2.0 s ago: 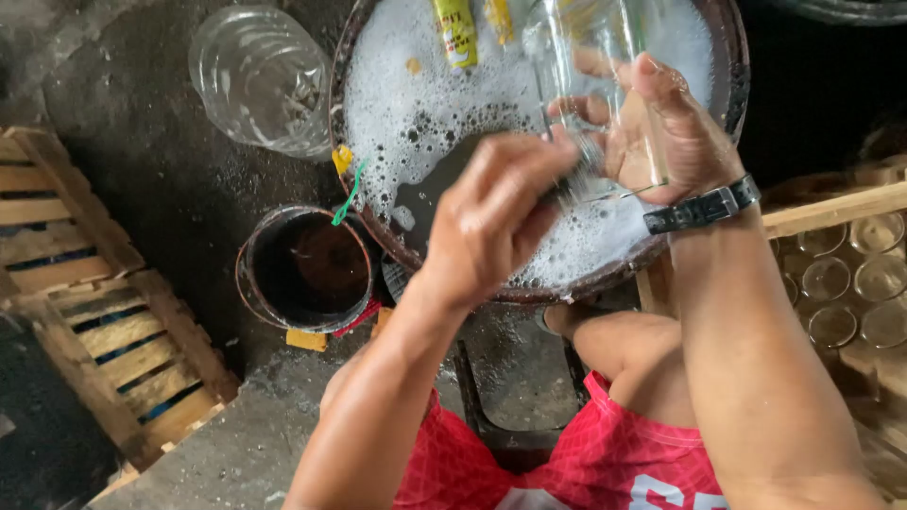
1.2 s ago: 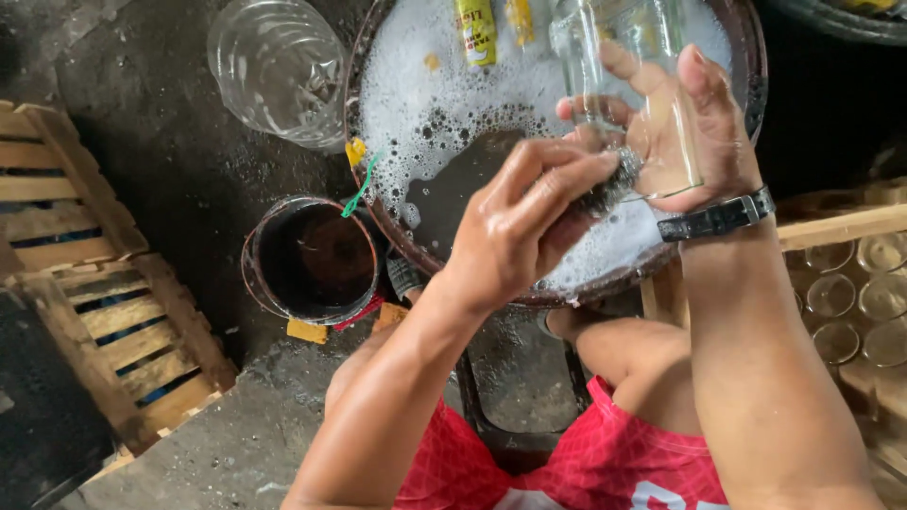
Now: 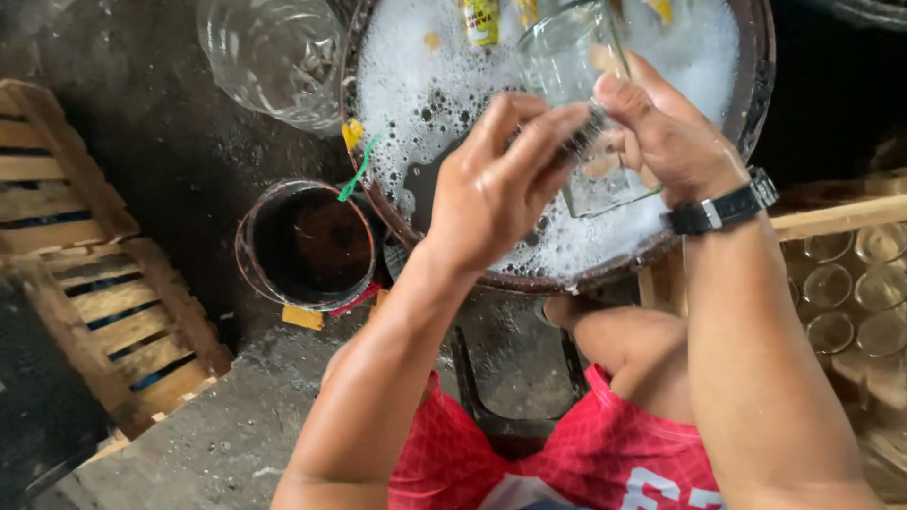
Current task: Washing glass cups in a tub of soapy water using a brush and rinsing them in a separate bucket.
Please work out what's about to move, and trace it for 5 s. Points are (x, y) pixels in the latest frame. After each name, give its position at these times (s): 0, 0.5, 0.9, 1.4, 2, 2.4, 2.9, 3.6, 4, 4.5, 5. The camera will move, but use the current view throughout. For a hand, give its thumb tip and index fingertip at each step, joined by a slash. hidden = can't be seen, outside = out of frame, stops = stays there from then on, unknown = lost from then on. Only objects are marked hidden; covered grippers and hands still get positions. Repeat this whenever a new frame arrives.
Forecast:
clear glass cup: (590, 108) (596, 118) (671, 92) (758, 90) (779, 85) (772, 86) (715, 104) (649, 129) (635, 141) (628, 138) (628, 139)
steel wool scrubber: (581, 135) (598, 156) (463, 168) (546, 186) (557, 190) (599, 185) (696, 172) (457, 177) (866, 208) (769, 172) (863, 150)
left hand: (554, 135)/(556, 151) (579, 159)/(597, 133) (467, 178)/(445, 156) (491, 194)/(486, 172) (515, 187)/(491, 210) (520, 176)/(484, 165) (565, 133)/(559, 146) (444, 173)/(441, 183) (694, 152)/(667, 143) (558, 121)/(536, 90) (628, 117)/(622, 61)
right hand: (609, 80)/(594, 51) (613, 95)/(591, 51) (720, 74)/(683, 41) (832, 59)/(761, 28) (867, 51)/(786, 18) (855, 51)/(786, 13) (725, 109)/(716, 62) (686, 122)/(641, 104) (684, 115)/(630, 107) (684, 109)/(623, 101) (672, 127)/(604, 108)

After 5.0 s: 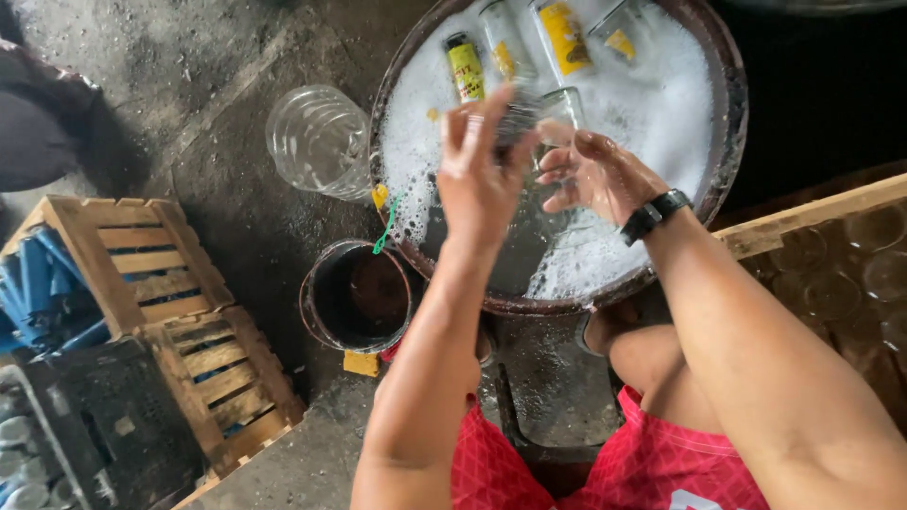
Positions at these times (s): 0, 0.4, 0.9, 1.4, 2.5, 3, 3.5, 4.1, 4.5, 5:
clear glass cup: (557, 153) (581, 119) (565, 127) (565, 128) (644, 98) (650, 94) (617, 100) (585, 108) (587, 97) (572, 72)
steel wool scrubber: (514, 120) (584, 196) (510, 147) (517, 160) (477, 168) (464, 22) stops
green-handled bottle brush: (388, 224) (388, 224) (388, 224) (388, 224) (388, 224) (388, 224) (401, 174) (387, 171) (385, 157) (404, 165)
left hand: (539, 135)/(519, 95) (583, 223)/(576, 172) (526, 169)/(499, 122) (528, 179)/(501, 133) (483, 173)/(467, 167) (428, 155)/(413, 153) (373, 208)/(379, 222) (319, 198)/(331, 199) (309, 231)/(331, 229) (340, 223)/(389, 231)
right hand: (577, 136)/(541, 133) (623, 98)/(564, 91) (606, 101)/(538, 101) (611, 103)/(535, 101) (693, 75)/(616, 77) (700, 48)/(622, 73) (658, 51)/(594, 70) (625, 62)/(601, 97) (624, 58)/(603, 88) (618, 41)/(571, 43)

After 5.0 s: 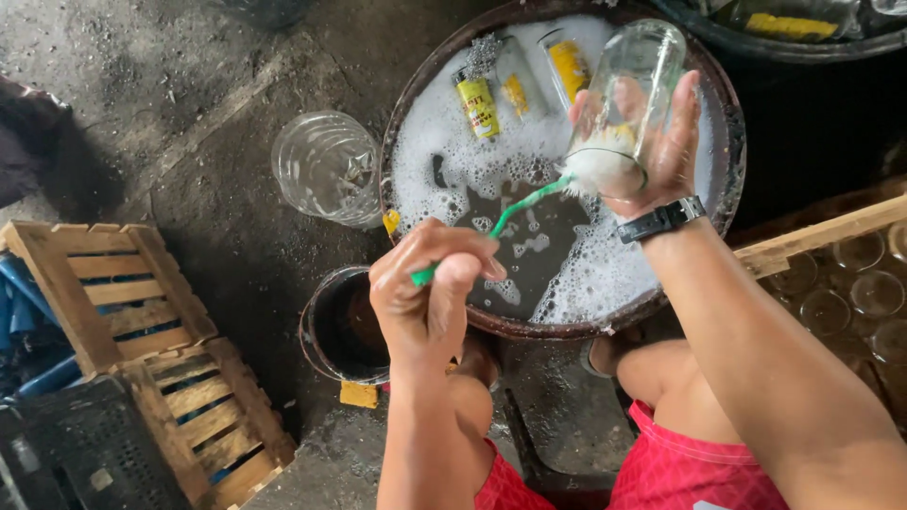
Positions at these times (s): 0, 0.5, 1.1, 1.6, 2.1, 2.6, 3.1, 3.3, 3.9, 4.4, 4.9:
clear glass cup: (626, 108) (664, 108) (680, 90) (659, 96) (673, 94) (680, 92) (672, 101) (685, 92) (693, 100) (697, 96) (680, 106)
green-handled bottle brush: (531, 198) (609, 173) (625, 144) (650, 163) (652, 146) (643, 205) (644, 160) (640, 208) (656, 171) (669, 154) (653, 175)
left hand: (464, 258)/(492, 264) (556, 264)/(575, 250) (550, 224)/(546, 203) (578, 268)/(598, 258) (571, 237)/(584, 222) (489, 288)/(516, 295) (573, 240)/(594, 218) (525, 283)/(557, 274) (565, 236)/(590, 246) (586, 237)/(610, 229) (560, 245)/(585, 251)
right hand: (685, 82)/(619, 81) (728, 76)/(661, 84) (743, 67)/(680, 57) (722, 60)/(651, 71) (759, 58)/(658, 55) (757, 59)/(653, 60) (745, 70)/(665, 67) (762, 62)/(672, 62) (787, 53)/(681, 44) (791, 48)/(676, 51) (755, 59)/(680, 61)

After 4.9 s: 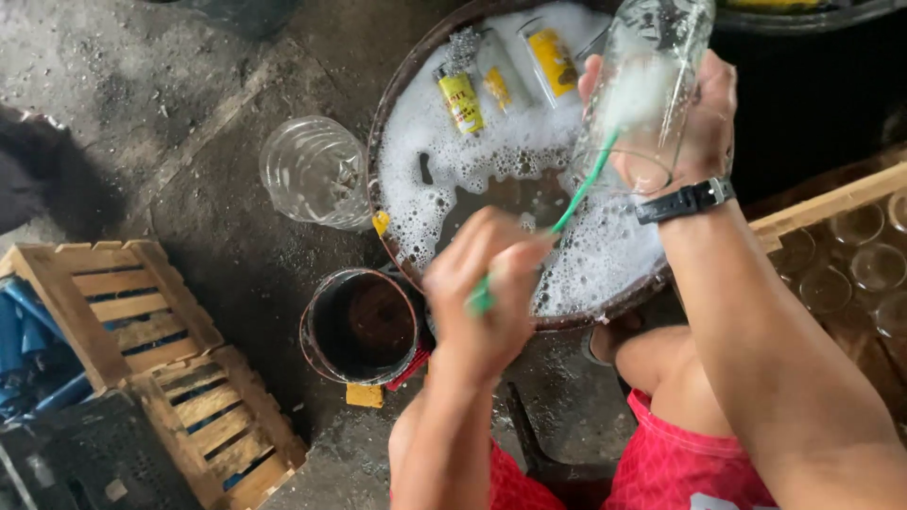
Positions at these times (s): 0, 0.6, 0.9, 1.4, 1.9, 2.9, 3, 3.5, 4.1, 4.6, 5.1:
clear glass cup: (645, 92) (653, 88) (657, 85) (662, 83) (639, 84) (638, 97) (630, 97) (676, 71) (678, 73) (666, 75) (684, 65)
green-handled bottle brush: (595, 171) (569, 213) (597, 188) (585, 213) (576, 161) (569, 144) (581, 136) (614, 125) (633, 133) (629, 125) (630, 120)
left hand: (510, 247)/(544, 248) (471, 269)/(510, 285) (529, 250)/(552, 268) (486, 259)/(519, 305) (528, 239)/(526, 217) (495, 222)/(497, 207) (513, 214)/(506, 203) (561, 213)/(573, 233) (581, 224)/(589, 233) (572, 216)/(565, 219) (575, 221)/(571, 224)
right hand: (713, 41)/(644, 46) (729, 39)/(639, 44) (741, 38)/(625, 38) (730, 39)/(636, 39) (737, 30)/(662, 27) (710, 32)/(696, 18) (697, 40)/(691, 22) (780, 25)/outside (776, 16)/(707, 8) (776, 19)/outside (803, 8)/outside

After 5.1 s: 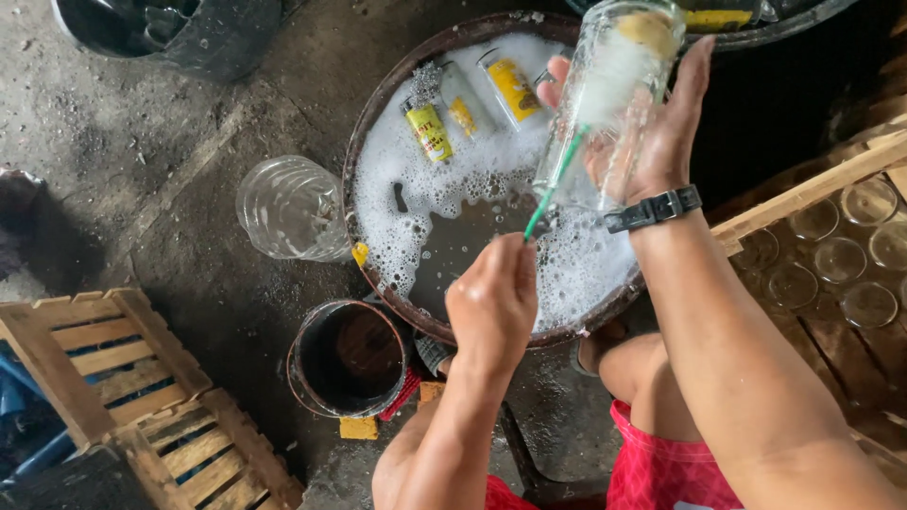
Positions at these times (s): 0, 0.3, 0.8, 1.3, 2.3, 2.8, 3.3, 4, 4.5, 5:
clear glass cup: (609, 102) (613, 99) (602, 99) (591, 103) (614, 106) (604, 105) (648, 85) (420, 252) (443, 262) (457, 267)
green-handled bottle brush: (570, 153) (582, 153) (583, 155) (547, 154) (560, 156) (572, 161) (389, 166) (280, 233) (304, 218) (385, 194)
left hand: (530, 250)/(527, 252) (530, 246)/(543, 248) (546, 253)/(535, 251) (506, 240)/(495, 240) (515, 242)/(527, 241) (536, 249)/(531, 241) (348, 248)/(358, 250) (253, 287)/(264, 291) (282, 280)/(287, 283) (369, 253)/(373, 241)
right hand: (698, 52)/(605, 36) (687, 58)/(596, 37) (694, 46)/(596, 48) (671, 53)/(575, 46) (713, 46)/(618, 38) (694, 67)/(689, 37) (699, 64)/(663, 49) (406, 275)/(423, 219) (427, 285)/(455, 237) (428, 267)/(450, 230)

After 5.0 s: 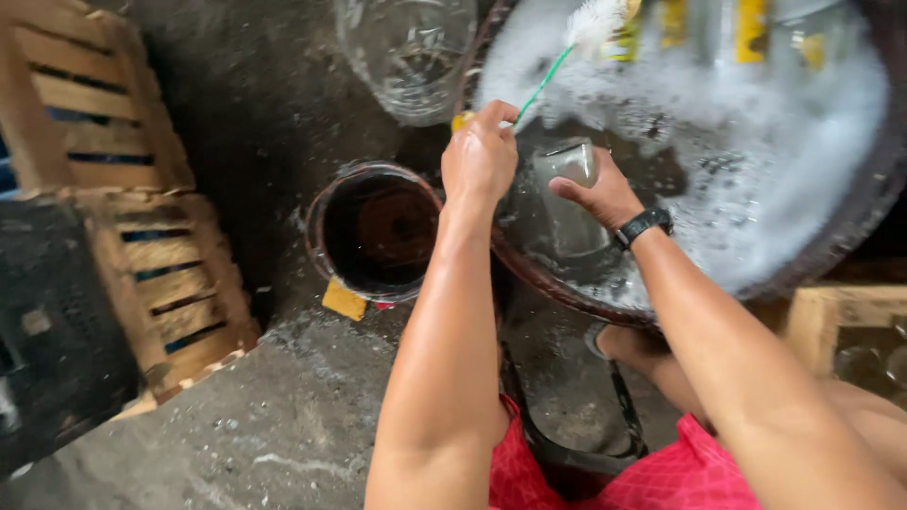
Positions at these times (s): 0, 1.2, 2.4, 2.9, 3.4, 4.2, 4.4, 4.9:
clear glass cup: (571, 195) (609, 211) (401, 210) (399, 210) (369, 259) (389, 344) (383, 343) (493, 294)
green-handled bottle brush: (556, 67) (604, 75) stops
left hand: (506, 130)/(514, 118) (597, 192)/(616, 175) (428, 231)/(387, 224) (426, 232)/(388, 226) (400, 275)/(337, 268) (355, 342)/(405, 332) (342, 339)/(398, 331) (471, 336)/(469, 223)
right hand: (547, 180)/(579, 150) (627, 354)/(641, 269) unknown

